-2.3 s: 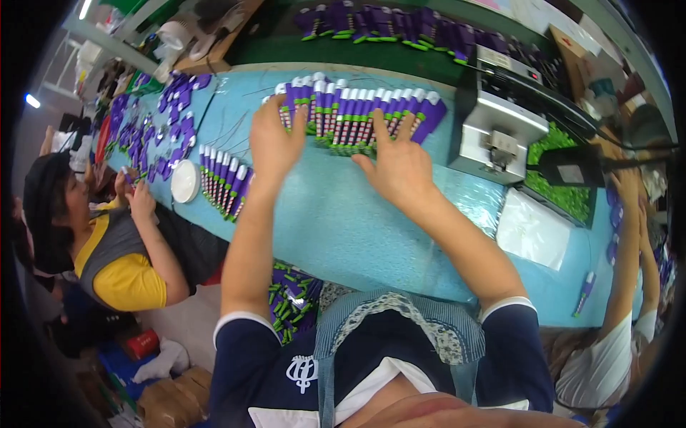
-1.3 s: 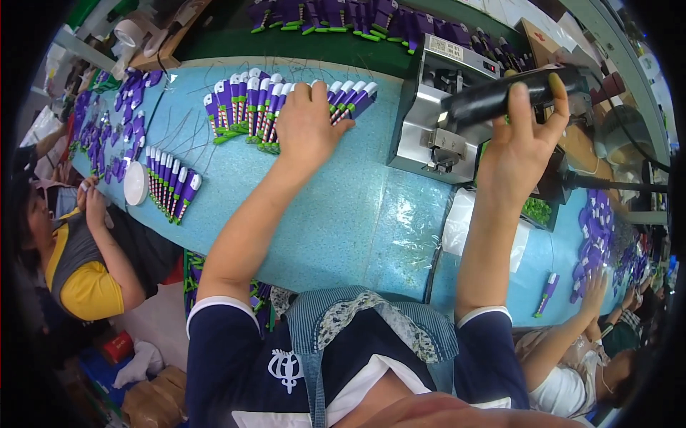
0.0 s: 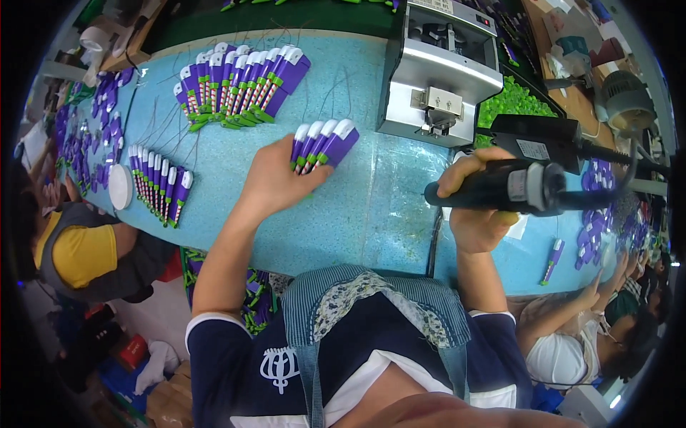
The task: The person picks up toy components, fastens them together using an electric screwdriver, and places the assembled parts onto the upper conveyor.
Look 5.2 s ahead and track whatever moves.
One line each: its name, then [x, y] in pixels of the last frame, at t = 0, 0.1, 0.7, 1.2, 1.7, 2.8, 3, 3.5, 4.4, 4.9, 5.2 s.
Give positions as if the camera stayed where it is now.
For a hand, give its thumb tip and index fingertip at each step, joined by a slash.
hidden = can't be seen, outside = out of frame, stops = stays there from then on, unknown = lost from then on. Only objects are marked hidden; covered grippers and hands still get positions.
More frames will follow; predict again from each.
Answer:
black electric screwdriver: [502, 186] [526, 177] [547, 124] [529, 171] [536, 128] [528, 115] [508, 157] [515, 128] [485, 160] [517, 161] [522, 118]
bunch of purple-green toy legs: [319, 150] [329, 177] [396, 206] [399, 211] [403, 206] [411, 205] [406, 208] [409, 204] [406, 208] [383, 187] [388, 195]
left hand: [325, 175]/[303, 151] [336, 194]/[326, 171] [412, 219]/[405, 194] [416, 223]/[413, 193] [419, 217]/[414, 188] [427, 218]/[422, 187] [426, 219]/[423, 191] [427, 214]/[420, 189] [429, 220]/[426, 192] [412, 211]/[399, 189] [411, 220]/[404, 203]
right hand: [513, 223]/[479, 146] [563, 222]/[510, 123] [622, 207]/[550, 69] [604, 244]/[525, 116] [628, 191]/[544, 65] [620, 178]/[526, 58] [596, 206]/[497, 96] [619, 190]/[523, 68] [567, 205]/[468, 98] [606, 230]/[525, 95] [615, 188]/[521, 69]

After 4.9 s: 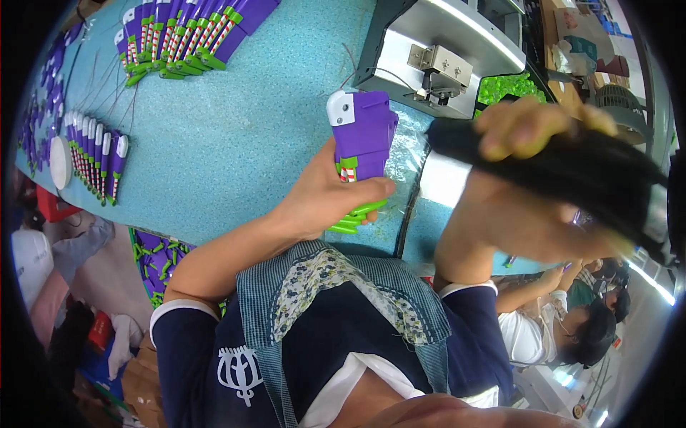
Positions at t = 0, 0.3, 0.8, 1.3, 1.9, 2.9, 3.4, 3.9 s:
black electric screwdriver: [552, 169] [565, 121] [549, 158] [571, 115] [547, 155] [544, 141] [551, 158] [544, 152]
bunch of purple-green toy legs: [360, 155] [366, 165] [371, 175] [348, 158] [367, 164] [364, 158] [364, 153] [354, 142]
left hand: [395, 188]/[378, 158] [392, 198]/[382, 175] [396, 212]/[382, 178] [381, 189]/[382, 170] [395, 196]/[380, 164] [399, 186]/[395, 174] [399, 181]/[396, 168] [396, 171]/[395, 157]
right hand: [618, 267]/[594, 109] [632, 227]/[595, 77] [615, 260]/[588, 90] [632, 218]/[595, 58] [614, 254]/[567, 75] [619, 233]/[551, 67] [620, 251]/[569, 92] [629, 222]/[574, 82]

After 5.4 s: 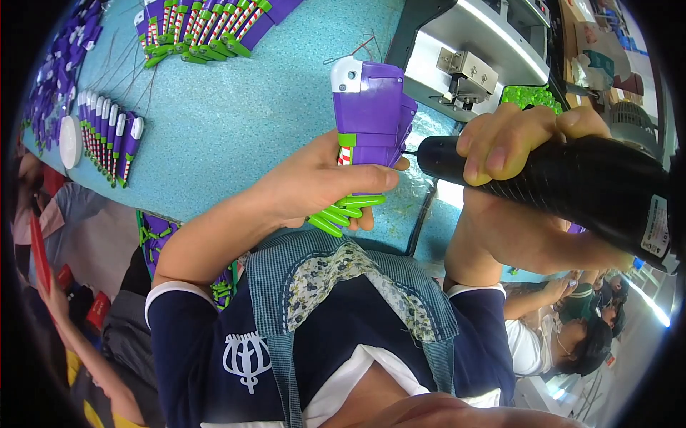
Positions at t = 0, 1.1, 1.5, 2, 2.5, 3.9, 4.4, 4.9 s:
black electric screwdriver: [549, 180] [522, 154] [522, 163] [520, 160] [520, 148] [529, 159] [595, 143] [571, 177]
bunch of purple-green toy legs: [367, 139] [220, 19] hidden outside hidden hidden hidden hidden
bunch of purple-green toy legs: [247, 21] [247, 21] [247, 21] [247, 21] [263, 12] [309, 109] [383, 170] [389, 179]
left hand: [402, 178]/[398, 166] [285, 11]/[316, 29] outside unknown
right hand: [617, 286]/[583, 104] [579, 224]/[528, 101] [557, 220]/[510, 118] [554, 210]/[512, 109] [545, 191]/[499, 103] [558, 209]/[509, 106] [633, 230]/[607, 87] [618, 264]/[583, 117]

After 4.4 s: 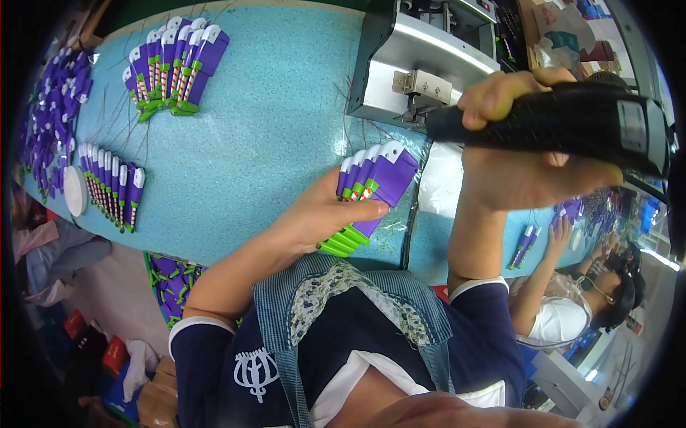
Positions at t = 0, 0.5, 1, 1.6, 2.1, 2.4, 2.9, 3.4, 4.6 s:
black electric screwdriver: [549, 124] [527, 164] [538, 116] [507, 147] [513, 155] [494, 147] [527, 128] [477, 145] [524, 158]
bunch of purple-green toy legs: [370, 193] [373, 198] [376, 192] [377, 193] [379, 194] [380, 195] [385, 192] [377, 197] [368, 186]
left hand: [388, 209]/[378, 181] [401, 215]/[387, 182] [401, 206]/[387, 175] [405, 209]/[397, 178] [408, 211]/[396, 175] [406, 212]/[394, 180] [413, 211]/[402, 176] [408, 214]/[396, 182] [397, 216]/[379, 188]
right hand: [612, 199]/[547, 65] [600, 237]/[525, 104] [616, 199]/[547, 61] [593, 217]/[505, 81] [602, 227]/[522, 90] [579, 214]/[485, 94] [621, 209]/[548, 62] [566, 204]/[455, 86] [607, 258]/[557, 86]

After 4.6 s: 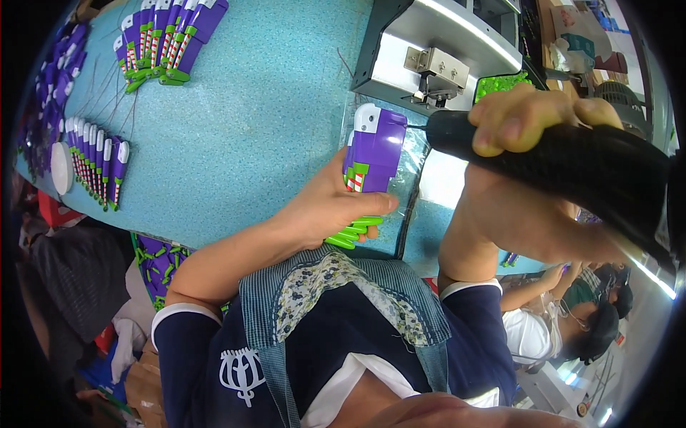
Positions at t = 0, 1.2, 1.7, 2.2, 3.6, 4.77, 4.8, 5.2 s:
black electric screwdriver: [552, 158] [540, 144] [549, 150] [533, 131] [513, 153] [500, 155] [501, 156] [505, 145]
bunch of purple-green toy legs: [371, 169] [370, 161] [366, 160] [365, 155] outside outside outside hidden
bunch of purple-green toy legs: [187, 40] [187, 40] [187, 40] [187, 40] [187, 40] [187, 40] [187, 40] outside
left hand: [399, 203]/[381, 172] [397, 197]/[380, 166] [396, 187]/[385, 167] [399, 186]/[387, 163] outside outside outside [242, 30]/[222, 2]
right hand: [619, 274]/[600, 89] [613, 230]/[549, 63] [619, 246]/[572, 84] [622, 206]/[545, 47] [554, 211]/[496, 103] [539, 201]/[487, 115] [539, 201]/[489, 117] [543, 191]/[486, 102]

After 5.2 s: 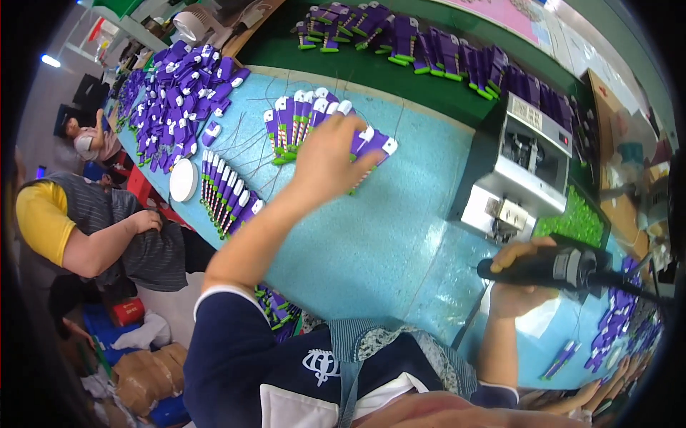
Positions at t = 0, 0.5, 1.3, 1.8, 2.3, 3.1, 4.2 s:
black electric screwdriver: [538, 269] [533, 265] [542, 263] [579, 254] [552, 289] [544, 281] [532, 271]
bunch of purple-green toy legs: [362, 148] [349, 129] [382, 226] [440, 285] [445, 293] stops
left hand: [373, 157]/[361, 130] [351, 147]/[349, 126] [388, 247]/[372, 222] [449, 301]/[448, 278] [454, 307]/[453, 279] [463, 308]/[461, 277] [465, 307]/[463, 278]
right hand: [557, 300]/[533, 235] [545, 297]/[526, 233] [557, 295]/[537, 229] [618, 304]/[580, 213] [587, 347]/[558, 245] [589, 334]/[553, 234] [579, 322]/[531, 233]

